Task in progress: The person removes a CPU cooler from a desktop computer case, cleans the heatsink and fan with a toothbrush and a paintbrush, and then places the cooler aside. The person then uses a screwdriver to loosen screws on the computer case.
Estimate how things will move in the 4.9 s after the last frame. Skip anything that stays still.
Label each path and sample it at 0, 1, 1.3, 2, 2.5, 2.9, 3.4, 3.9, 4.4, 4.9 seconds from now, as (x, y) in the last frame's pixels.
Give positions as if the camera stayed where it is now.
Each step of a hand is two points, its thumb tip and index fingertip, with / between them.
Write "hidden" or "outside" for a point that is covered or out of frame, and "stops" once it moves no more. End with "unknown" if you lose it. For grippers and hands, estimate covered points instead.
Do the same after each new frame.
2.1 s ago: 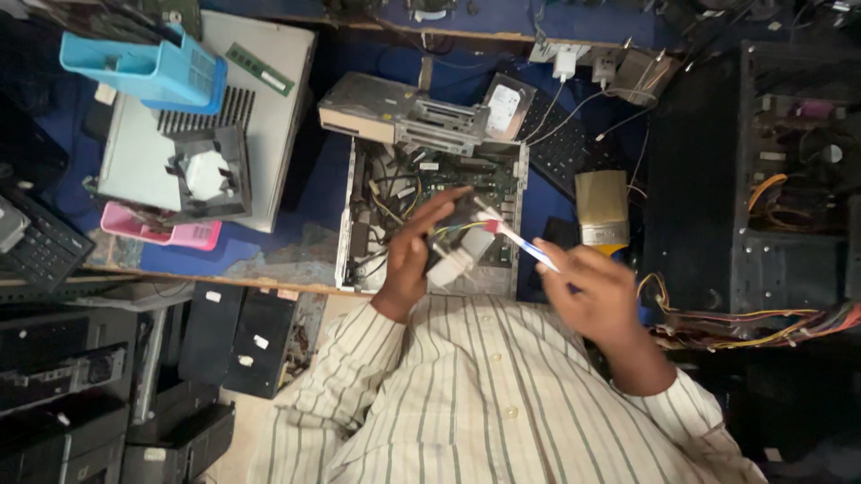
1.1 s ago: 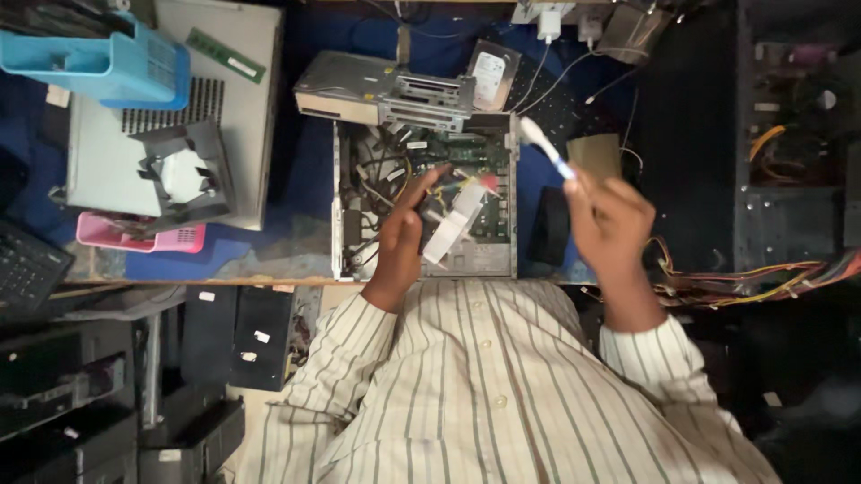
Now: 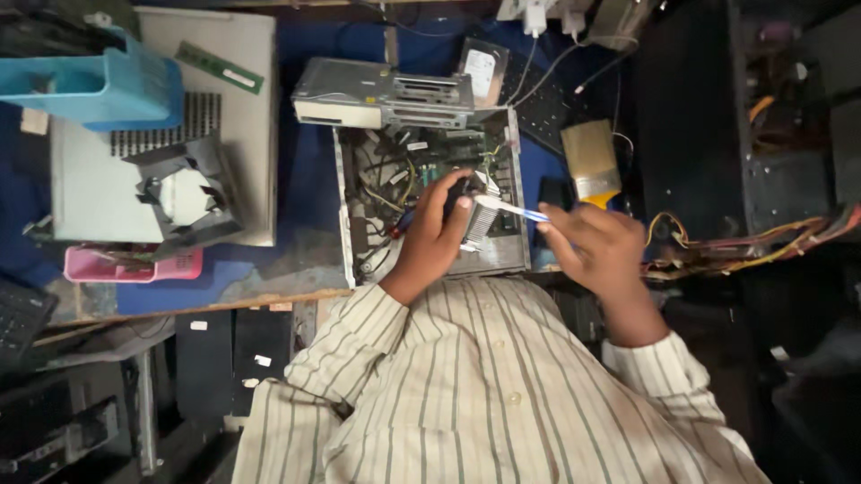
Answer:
CPU cooler with black fan and silver heatsink: (471, 212) (479, 196) (472, 192) (440, 178) (435, 177) (435, 178) (442, 188) (447, 196) (438, 189) (439, 202)
white and blue toothbrush: (526, 214) (493, 203) (493, 202) (493, 221) (491, 215) (494, 217) (516, 209) (508, 215) (532, 202) (518, 180)
left hand: (466, 202)/(466, 174) (485, 232)/(457, 157) (485, 231)/(454, 161) (463, 212)/(420, 151) (460, 209)/(414, 150) (453, 211)/(415, 152) (455, 225)/(420, 162) (449, 230)/(424, 158) (401, 194)/(446, 177) (386, 183)/(449, 176)
right hand: (542, 228)/(545, 213) (518, 236)/(510, 204) (517, 238)/(507, 205) (516, 244)/(508, 220) (510, 237)/(505, 213) (513, 237)/(509, 213) (535, 228)/(530, 205) (530, 226)/(523, 210) (546, 214)/(544, 195) (534, 201)/(532, 180)

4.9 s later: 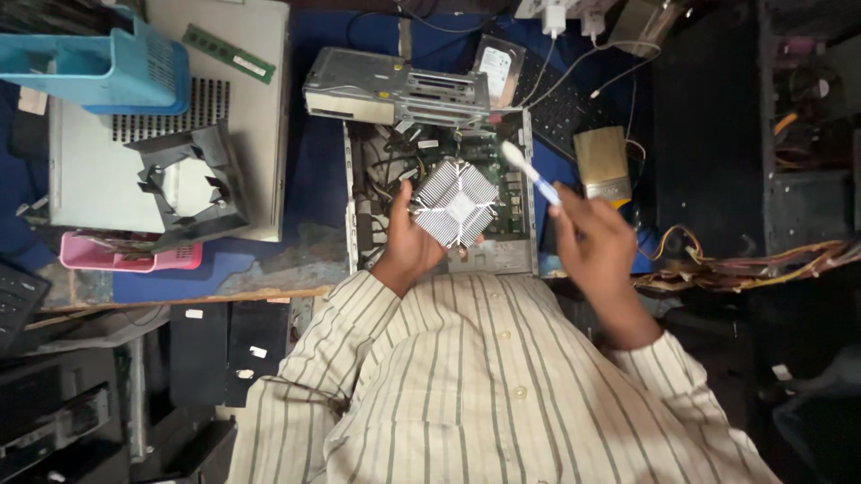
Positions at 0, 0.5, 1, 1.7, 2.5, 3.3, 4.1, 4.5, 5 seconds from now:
CPU cooler with black fan and silver heatsink: (456, 203) (465, 212) (462, 199) (437, 191) (443, 208) (437, 235) (470, 263) (500, 256) (505, 234)
white and blue toothbrush: (541, 186) (508, 202) (507, 213) (492, 247) (532, 217) (538, 201) (536, 253) (555, 252) (592, 225)
left hand: (403, 181)/(467, 178) (424, 189)/(468, 188) (420, 182)/(472, 187) (390, 175)/(445, 160) (397, 185)/(446, 175) (393, 198)/(440, 192) (447, 285)/(488, 219) (499, 294)/(502, 200) (515, 271)/(498, 186)
right hand: (556, 208)/(556, 187) (527, 224)/(524, 213) (526, 236)/(525, 223) (515, 264)/(509, 244) (546, 234)/(548, 213) (552, 221)/(554, 204) (552, 271)/(548, 248) (570, 264)/(564, 242) (602, 238)/(602, 220)

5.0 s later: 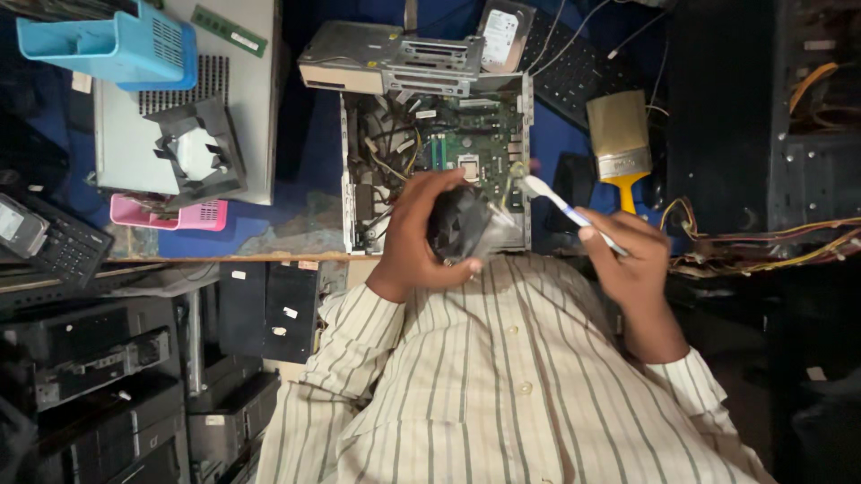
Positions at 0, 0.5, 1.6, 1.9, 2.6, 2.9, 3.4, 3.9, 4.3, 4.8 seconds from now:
CPU cooler with black fan and silver heatsink: (465, 226) (473, 213) (449, 193) (458, 204) (470, 211) (468, 208) (464, 206) (447, 199) (450, 202) (442, 194)
white and blue toothbrush: (572, 214) (516, 237) (550, 203) (537, 204) (519, 231) (531, 233) (528, 235) (520, 227) (504, 222) (490, 237)
left hand: (477, 263)/(458, 176) (500, 242)/(464, 168) (476, 215)/(433, 156) (462, 232)/(442, 165) (486, 263)/(459, 173) (489, 270)/(461, 172) (488, 262)/(455, 169) (432, 233)/(436, 166) (389, 193)/(442, 179) (378, 179)/(450, 167)
right hand: (582, 227)/(582, 207) (535, 258)/(534, 232) (570, 229)/(566, 209) (560, 228)/(553, 212) (542, 245)/(539, 231) (556, 246)/(550, 230) (551, 249)/(541, 230) (541, 243)/(535, 222) (523, 239)/(521, 215) (509, 249)/(513, 235)

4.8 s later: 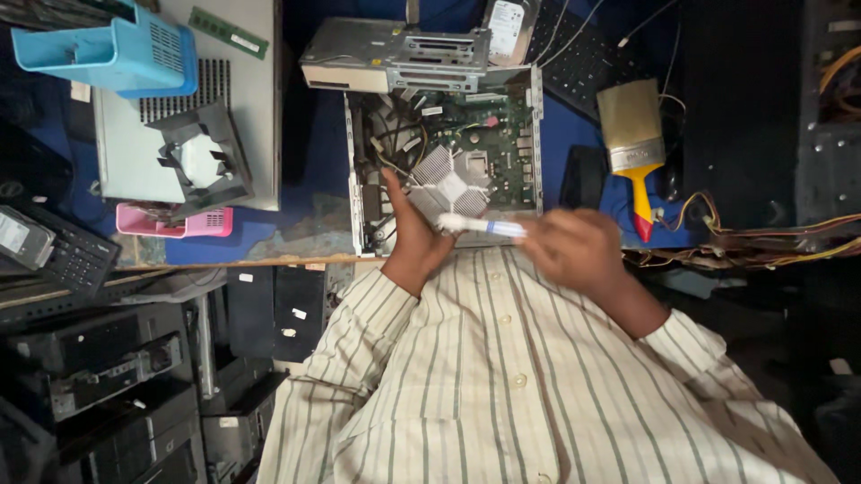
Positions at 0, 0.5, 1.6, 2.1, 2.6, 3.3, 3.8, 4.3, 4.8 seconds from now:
CPU cooler with black fan and silver heatsink: (448, 187) (451, 191) (484, 181) (443, 175) (440, 184) (444, 184) (448, 178) (455, 177) (456, 177)
white and blue toothbrush: (498, 229) (552, 162) (536, 129) (528, 148) (514, 211) (495, 209) (484, 223) (485, 213) (480, 216)
left hand: (383, 173)/(455, 159) (389, 175)/(446, 156) (461, 236)/(447, 121) (392, 195)/(449, 117) (397, 198)/(445, 125) (397, 189)/(447, 130) (393, 173)/(444, 132) (415, 170)/(453, 136) (414, 164)/(457, 140)
right hand: (518, 240)/(521, 226) (546, 197)/(544, 198) (543, 165)/(500, 154) (553, 177)/(527, 177) (526, 225)/(531, 204) (515, 233)/(509, 212) (506, 241)/(497, 222) (507, 229)/(501, 216) (501, 232)/(494, 225)

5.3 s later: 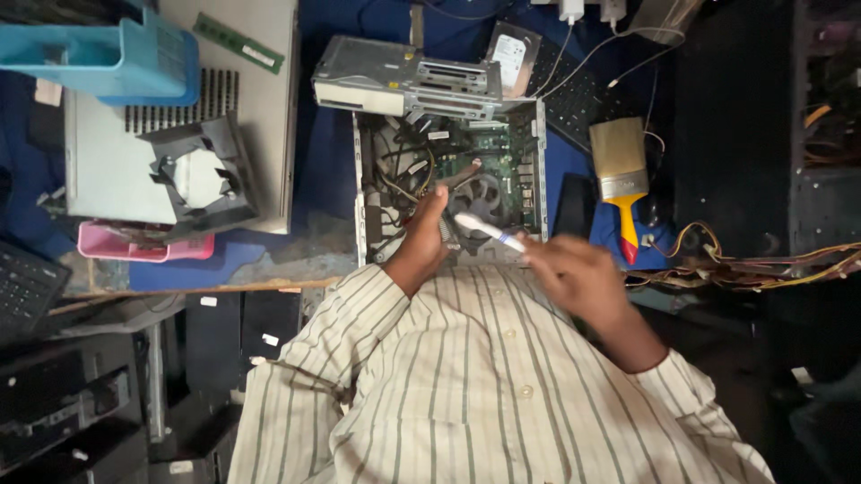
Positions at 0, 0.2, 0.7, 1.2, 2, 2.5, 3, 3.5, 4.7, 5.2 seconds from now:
CPU cooler with black fan and silver heatsink: (472, 203) (468, 198) (463, 194) (465, 195) (475, 204) (476, 208) (476, 214) (482, 238) stops
white and blue toothbrush: (506, 239) (507, 249) (512, 248) (520, 241) (525, 203) (522, 208) (527, 219) (548, 223) (537, 192) (523, 195)
left hand: (442, 183)/(473, 169) (434, 179)/(465, 163) (426, 177)/(456, 156) (432, 179)/(458, 160) (443, 185)/(470, 168) (441, 185)/(467, 180) (434, 210)/(475, 166) (430, 223)/(505, 190) (437, 193)/(485, 190) (439, 197)/(482, 200)
right hand: (528, 257)/(521, 238) (530, 268)/(522, 251) (533, 270)/(526, 249) (544, 260)/(531, 246) (543, 235)/(539, 211) (554, 241)/(535, 218) (545, 248)/(541, 224) (577, 234)/(573, 211) (567, 199)/(564, 185) (555, 200)/(548, 190)

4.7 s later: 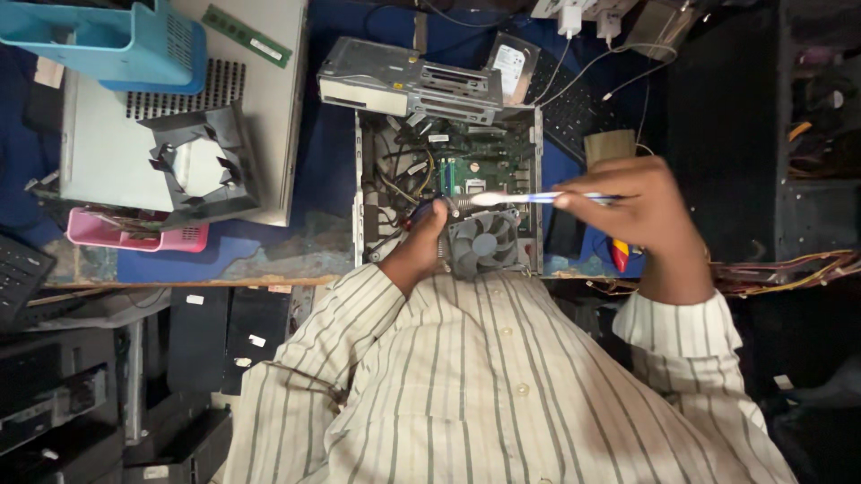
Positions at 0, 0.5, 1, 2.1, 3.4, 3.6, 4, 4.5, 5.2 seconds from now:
CPU cooler with black fan and silver heatsink: (482, 241) (477, 241) (479, 243) (471, 217) (446, 214) (449, 219) (450, 225) (444, 216) (431, 179)
white and blue toothbrush: (538, 198) (520, 203) (525, 208) (513, 229) (572, 217) (563, 207) stops
wide paintbrush with yellow handle: (612, 151) (612, 151) (612, 151) (612, 151) (612, 151) (612, 151) (674, 174) (627, 190) (842, 438)
left hand: (437, 196)/(482, 196) (437, 201)/(479, 205) (445, 204)/(476, 206) (438, 189)/(462, 187) (405, 191)/(454, 184) (408, 196)/(457, 189) (411, 209)/(453, 198) (402, 209)/(436, 185) (441, 188)/(423, 161)
right hand: (565, 205)/(563, 191) (554, 207)/(547, 196) (556, 210)/(551, 198) (532, 244)/(530, 231) (557, 241)/(560, 232) (586, 228)/(592, 223) (617, 224)/(634, 222) (568, 240)/(570, 238) (582, 288)/(580, 254)

